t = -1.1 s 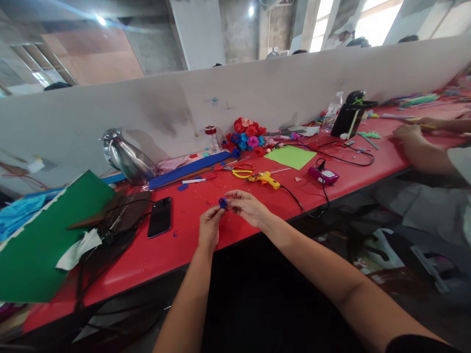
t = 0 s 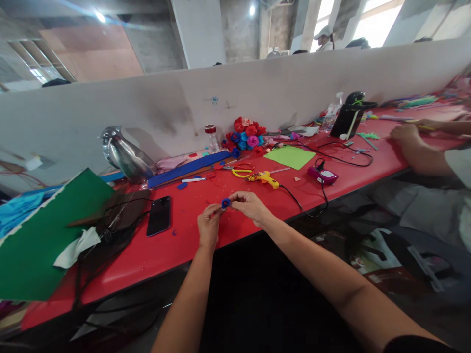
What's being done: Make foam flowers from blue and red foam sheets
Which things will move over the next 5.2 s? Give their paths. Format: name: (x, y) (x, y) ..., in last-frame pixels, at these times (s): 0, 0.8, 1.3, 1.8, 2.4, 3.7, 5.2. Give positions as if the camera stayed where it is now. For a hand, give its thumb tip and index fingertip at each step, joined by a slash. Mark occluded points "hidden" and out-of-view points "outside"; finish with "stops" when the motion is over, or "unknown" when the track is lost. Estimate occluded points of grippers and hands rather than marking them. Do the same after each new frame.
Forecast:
left hand: (225, 209)/(224, 208) (225, 212)/(223, 204) (220, 203)/(219, 205) (217, 205)/(215, 206) (217, 199)/(216, 201) (227, 216)/(229, 218) (217, 206)/(218, 208)
right hand: (229, 205)/(228, 203) (222, 208)/(223, 208) stops

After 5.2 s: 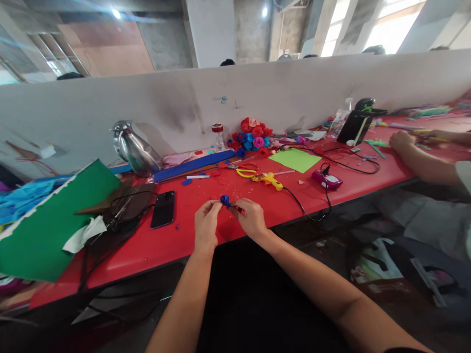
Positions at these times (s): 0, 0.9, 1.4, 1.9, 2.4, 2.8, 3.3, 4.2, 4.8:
blue foam flower: (225, 201) (225, 198) (190, 198) (192, 198) (189, 199) (192, 195) (191, 196) (199, 195) (205, 194)
short white stick: (197, 176) (197, 176) (197, 176) (194, 179) (210, 190) (209, 184) stops
blue foam petal: (187, 182) (187, 182) (187, 182) (187, 182) (187, 182) (187, 182) (187, 182) (216, 200) (223, 199)
blue foam petal: hidden hidden hidden hidden (212, 199) (222, 188) stops
left hand: (221, 203)/(222, 205) (226, 212)/(226, 206) (195, 208)/(196, 206) (197, 208)/(197, 208) (195, 209)/(196, 208) (198, 201)/(196, 201) (195, 204)/(195, 204) unknown
right hand: (229, 207)/(227, 208) (224, 209)/(225, 211) (210, 195)/(207, 193) (202, 182)/(203, 181) (219, 195)/(218, 202) (219, 194)/(216, 190) (214, 194)/(210, 193) (219, 198)/(218, 202) (224, 203)/(227, 202)

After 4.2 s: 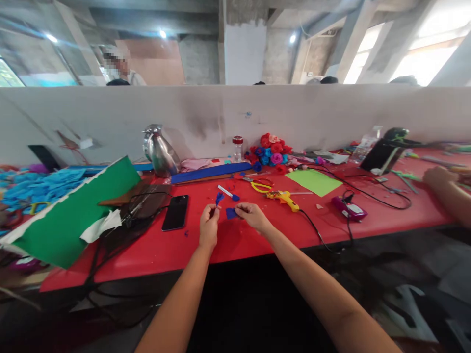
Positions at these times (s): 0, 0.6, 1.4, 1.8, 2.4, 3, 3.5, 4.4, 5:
blue foam flower: (215, 204) (221, 204) (213, 204) (219, 204) (226, 202) (227, 203) stops
yellow hot glue gun: (286, 198) (286, 198) (283, 195) (284, 192) (260, 212) (256, 213) (255, 211) (256, 209) (294, 189)
right hand: (233, 209)/(231, 214) (238, 216)/(241, 216) (287, 200)/(288, 195) (278, 201)/(279, 201) (254, 221)/(263, 226) (250, 222)/(259, 226) (249, 219)/(256, 223) (250, 218)/(259, 222) (289, 195)/(293, 199)

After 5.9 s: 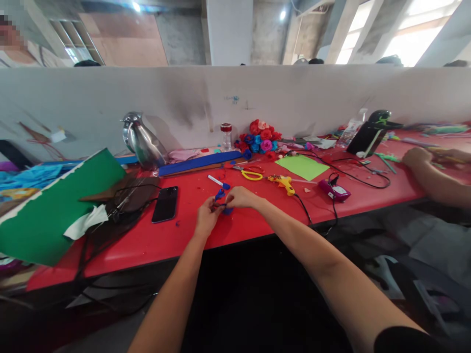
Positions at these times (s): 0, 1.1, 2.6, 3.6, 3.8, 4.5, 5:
blue foam petal: (227, 209) (221, 194) hidden hidden hidden hidden hidden
right hand: (228, 206)/(226, 208) (222, 192)/(221, 195) (218, 201)/(217, 198) (218, 203)/(219, 200) (219, 203)/(221, 200) (233, 197)/(232, 192) (284, 186)/(287, 187)

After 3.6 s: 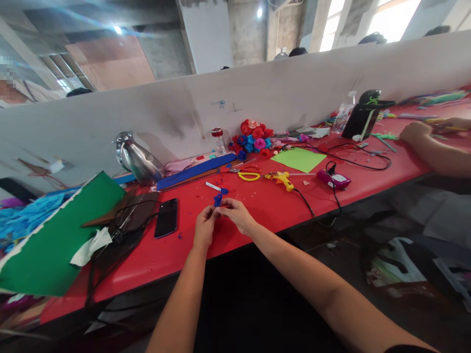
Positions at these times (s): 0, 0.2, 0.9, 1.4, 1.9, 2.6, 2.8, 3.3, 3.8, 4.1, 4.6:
yellow hot glue gun: (283, 178) (283, 178) (283, 178) (281, 177) (277, 181) (263, 191) (250, 201) (244, 206) stops
right hand: (216, 210)/(218, 206) (217, 210)/(220, 206) (232, 201)/(230, 196) (283, 182)/(286, 182) (279, 186)/(283, 191) (257, 205)/(261, 203) (247, 216)/(247, 208) (243, 217)/(244, 212) (244, 216)/(243, 210) (245, 217)/(245, 211) (247, 218)/(247, 211)

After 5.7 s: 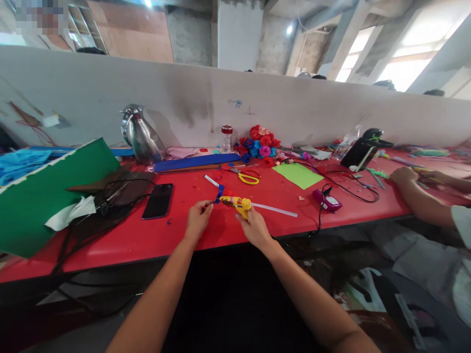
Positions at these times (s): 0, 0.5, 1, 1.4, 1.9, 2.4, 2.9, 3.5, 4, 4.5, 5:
yellow hot glue gun: (241, 204) (241, 204) (241, 205) (240, 205) (274, 186) (278, 191) stops
right hand: (238, 216)/(239, 209) (239, 216)/(239, 208) (238, 216)/(239, 209) (238, 217)/(239, 211) (270, 192)/(272, 194) (223, 207)/(220, 207) (215, 202)/(214, 204) (221, 202)/(221, 201) (223, 200)/(225, 197) (223, 201)/(225, 197) (222, 204)/(224, 203)

